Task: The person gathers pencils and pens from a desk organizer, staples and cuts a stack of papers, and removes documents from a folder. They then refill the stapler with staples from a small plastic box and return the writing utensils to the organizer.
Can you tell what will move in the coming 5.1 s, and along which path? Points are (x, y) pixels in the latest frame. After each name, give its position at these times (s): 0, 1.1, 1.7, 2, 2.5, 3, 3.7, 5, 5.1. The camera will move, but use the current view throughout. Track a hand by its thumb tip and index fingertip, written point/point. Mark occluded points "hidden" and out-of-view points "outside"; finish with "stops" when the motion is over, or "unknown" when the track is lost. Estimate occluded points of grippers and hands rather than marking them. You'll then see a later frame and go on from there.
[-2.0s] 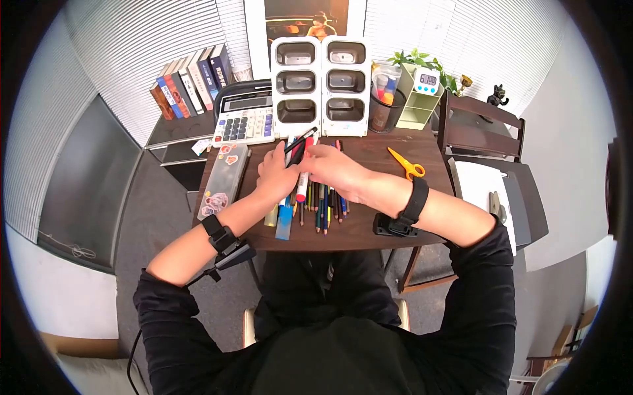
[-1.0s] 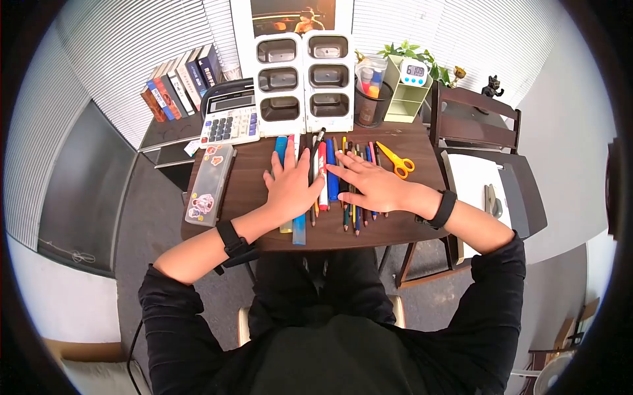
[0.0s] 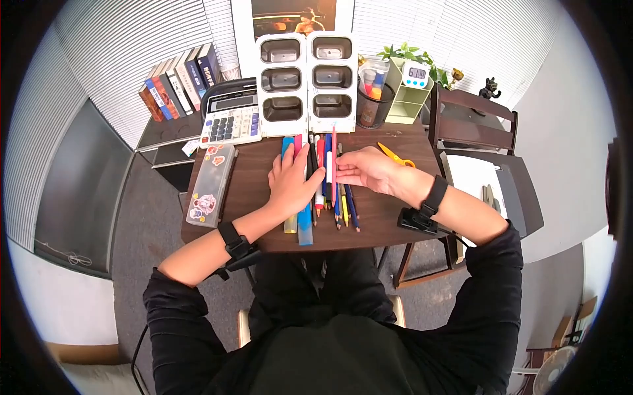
pink pencil: (334, 168) (312, 169) stops
short blue plastic case lid: (287, 146) (276, 148) (273, 152) stops
yellow translucent case: (290, 223) (279, 220) (284, 221) (278, 194) stops
orange glue bottle: (376, 93) (376, 93) (376, 93) (376, 93) (375, 93) (382, 84) (393, 126) (388, 116) (388, 116)
clear zip bag: (374, 75) (374, 75) (374, 75) (374, 75) (374, 75) (374, 75) (374, 75) (344, 60) (339, 60)
grey ink bottle with blue cap: hidden hidden hidden hidden hidden hidden hidden (342, 78) (330, 83)
grey ink bottle with blue cap: hidden hidden hidden hidden hidden hidden (380, 82) (374, 58) (363, 65)
grey ink bottle with red cap: hidden hidden hidden hidden hidden hidden hidden (329, 71) (312, 78)
grey ink bottle with red cap: hidden hidden hidden hidden hidden hidden (371, 82) (360, 49) (346, 57)
left hand: (320, 172)/(304, 146) (298, 171)/(281, 147) (304, 222)/(305, 166) (301, 255)/(319, 196) (303, 253)/(317, 204) (309, 234)/(317, 181) (297, 88)/(290, 63) (328, 94)/(314, 43) (334, 98)/(321, 33)
right hand: (337, 158)/(331, 161) (343, 196)/(333, 163) (375, 202)/(369, 173) (370, 197)/(359, 171) (380, 102)/(376, 88) (383, 84)/(389, 84) (399, 118)/(404, 113) (386, 27)/(388, 33) (376, 27)/(373, 40)

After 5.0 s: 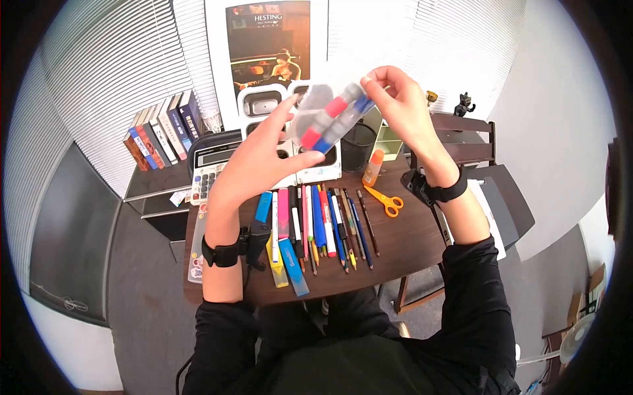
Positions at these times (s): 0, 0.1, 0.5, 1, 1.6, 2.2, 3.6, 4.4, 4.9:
clear zip bag: (329, 117) (325, 119) (314, 121) (292, 130) (299, 138) (291, 143) (282, 117) (291, 109) (259, 97)
grey ink bottle with blue cap: (329, 137) (319, 145) (303, 140) (305, 140) (309, 141) (291, 151) (295, 142) (312, 159) (338, 146)
grey ink bottle with blue cap: (356, 109) (346, 118) (330, 129) (325, 146) (320, 166) (315, 177) (321, 166) (325, 170) (358, 176)
grey ink bottle with red cap: (315, 131) (301, 141) (282, 138) (270, 128) hidden hidden hidden hidden (328, 135)
grey ink bottle with red cap: (342, 101) (329, 112) (307, 123) hidden hidden hidden hidden hidden hidden
left hand: (317, 156)/(299, 102) (323, 160)/(306, 93) (300, 152)/(299, 103) (293, 139)/(281, 92) (291, 114)/(290, 99) (281, 113)/(274, 99) (279, 108)/(256, 72) (277, 107)/(273, 93) (236, 92)/(229, 76)
right hand: (367, 80)/(369, 84) (359, 83)/(356, 96) (360, 102)/(348, 105) (332, 129)/(314, 136) (322, 136)/(301, 144) (314, 143)/(299, 148) (320, 138)/(301, 142) (319, 143)/(301, 150) (343, 132)/(339, 133)

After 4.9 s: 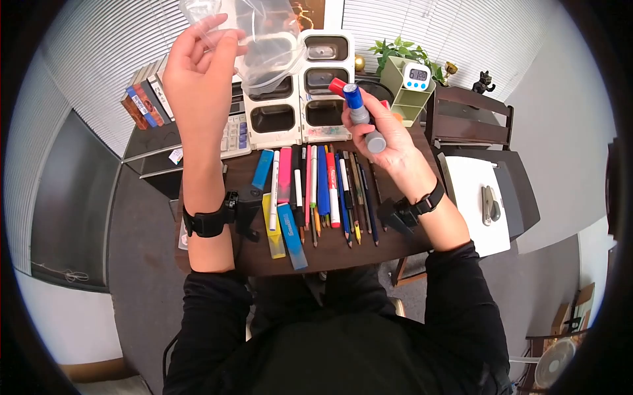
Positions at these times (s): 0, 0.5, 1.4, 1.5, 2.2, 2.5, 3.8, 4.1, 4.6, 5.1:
clear zip bag: (259, 39) (262, 41) (275, 41) (278, 42) (323, 37) (331, 41) (308, 83) (327, 90) (326, 95) (337, 91)
grey ink bottle with blue cap: (355, 104) (362, 179) (368, 168) (368, 168) (368, 168) (368, 168) (368, 168) (377, 167) (395, 113) (331, 118)
grey ink bottle with blue cap: (374, 141) hidden hidden hidden (362, 161) stops
grey ink bottle with red cap: (342, 91) (351, 147) (337, 145) stops
left hand: (231, 35)/(224, 18) (238, 36)/(234, 18) (254, 41)/(247, 20) (255, 40)/(246, 21) (278, 50)/(277, 59) (275, 71)/(276, 63) (304, 112)/(300, 45) (328, 124)/(322, 48) (322, 123)/(330, 56) (333, 113)/(341, 50)
right hand: (359, 90)/(355, 90) (346, 169)/(343, 155) (341, 147)/(338, 136) (340, 144)/(338, 134) (375, 73)/(357, 74) (394, 73)/(368, 58) (387, 158)/(385, 143) (379, 175)/(384, 162) (389, 126)/(395, 106) (344, 120)/(335, 100)

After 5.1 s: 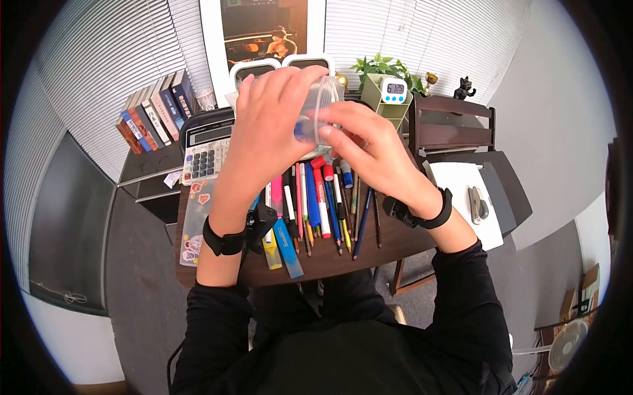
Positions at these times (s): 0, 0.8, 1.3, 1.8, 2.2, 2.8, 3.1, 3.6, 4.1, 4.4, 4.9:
clear zip bag: (318, 110) (292, 91) (295, 93) (297, 103) (284, 88) (303, 97) stops
grey ink bottle with blue cap: (309, 129) (270, 110) (262, 110) (284, 107) (278, 100) hidden hidden hidden hidden hidden hidden
grey ink bottle with blue cap: (347, 175) (347, 175) (345, 173) (348, 175) (359, 123) (320, 104) (300, 110) (296, 107) (302, 107) (307, 109) (307, 106)
grey ink bottle with red cap: (321, 160) (321, 160) (321, 160) (321, 160) (321, 160) (321, 160) (321, 160) (321, 160) (321, 160) (325, 160) (355, 100)
left hand: (316, 129)/(319, 74) (294, 103)/(283, 51) (298, 105)/(283, 48) (309, 112)/(283, 56) (302, 102)/(265, 44) (322, 111)/(298, 56) (321, 109)/(297, 56) (313, 106)/(289, 56) (310, 110)/(290, 56) (309, 109)/(291, 60) (308, 108)/(283, 59)
right hand: (324, 134)/(316, 117) (364, 138)/(359, 133) (349, 190)/(343, 176) (353, 189)/(347, 180) (362, 136)/(369, 123) (315, 123)/(319, 89) (312, 123)/(306, 95) (324, 122)/(318, 97) (338, 158)/(335, 144) (335, 166)/(333, 149) (364, 114)/(371, 80)

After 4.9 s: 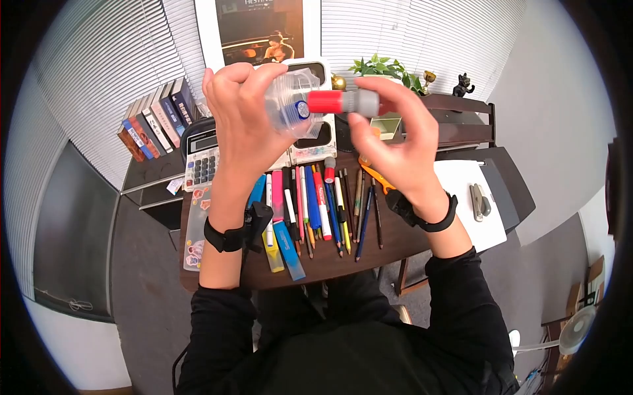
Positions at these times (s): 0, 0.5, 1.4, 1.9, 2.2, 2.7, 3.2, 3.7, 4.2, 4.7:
clear zip bag: (294, 103) (297, 105) (295, 102) (300, 105) (299, 103) (304, 109) (307, 109) (302, 105) (302, 101) (295, 118)
grey ink bottle with blue cap: (300, 110) (299, 109) (296, 108) (299, 111) (297, 111) (297, 117) hidden hidden hidden (320, 118)
grey ink bottle with red cap: (342, 102) (285, 106) hidden hidden hidden hidden hidden hidden hidden (294, 131)
grey ink bottle with red cap: (329, 170) (329, 170) (329, 170) (329, 173) (328, 174) (342, 101) (319, 97) (294, 107) (292, 111) (301, 108)
left hand: (302, 112)/(274, 65) (306, 113)/(282, 67) (303, 111)/(278, 65) (303, 113)/(288, 70) (301, 112)/(285, 69) (305, 114)/(294, 72) (313, 114)/(299, 74) (304, 111)/(294, 73) (311, 112)/(293, 61) (293, 104)/(288, 91)
right hand: (356, 115)/(361, 81) (309, 122)/(311, 93) (336, 106)/(334, 93) (337, 174)/(328, 170) (334, 173)/(330, 168) (333, 113)/(341, 88) (310, 115)/(316, 87) (309, 119)/(311, 89) (294, 121)/(302, 77) (315, 90)/(318, 70)

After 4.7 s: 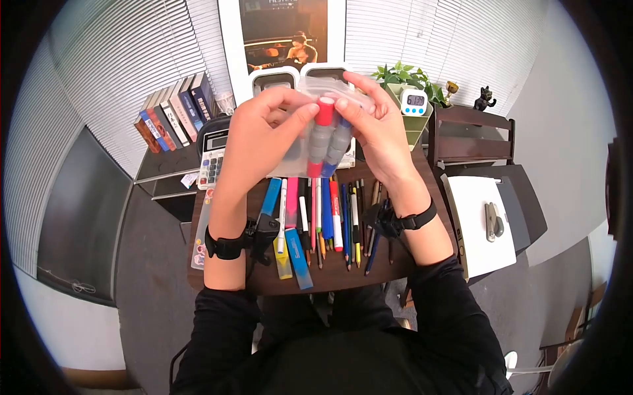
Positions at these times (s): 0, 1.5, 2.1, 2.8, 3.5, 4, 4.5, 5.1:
clear zip bag: (316, 128) (332, 140) (333, 145) (338, 144) (327, 142) (316, 160) (315, 163) (311, 166)
grey ink bottle with blue cap: (332, 161) (360, 172) (360, 179) (365, 177) (351, 171) (343, 189) (341, 193) (338, 194)
grey ink bottle with blue cap: (342, 130) (362, 132) (366, 149) (370, 147) (361, 142) (343, 160) (343, 156) (337, 160)
grey ink bottle with red cap: (316, 159) (343, 174) (344, 181) (349, 180) (334, 172) (326, 192) (324, 195) (321, 195)
grey ink bottle with red cap: (323, 119) (343, 129) (347, 142) (353, 140) (342, 137) (323, 153) (322, 153) (317, 156)
left hand: (315, 114)/(311, 99) (325, 107)/(325, 108) (325, 106)/(325, 103) (323, 114)/(319, 112) (315, 113)/(310, 107) (310, 123)/(305, 116) (311, 122)/(306, 116) (307, 127)/(303, 119)
right hand: (339, 102)/(342, 79) (368, 87)/(351, 88) (348, 106)/(343, 103) (349, 108)/(344, 112) (353, 103)/(345, 105) (326, 119)/(316, 121) (330, 121)/(323, 125) (324, 122)/(313, 119)

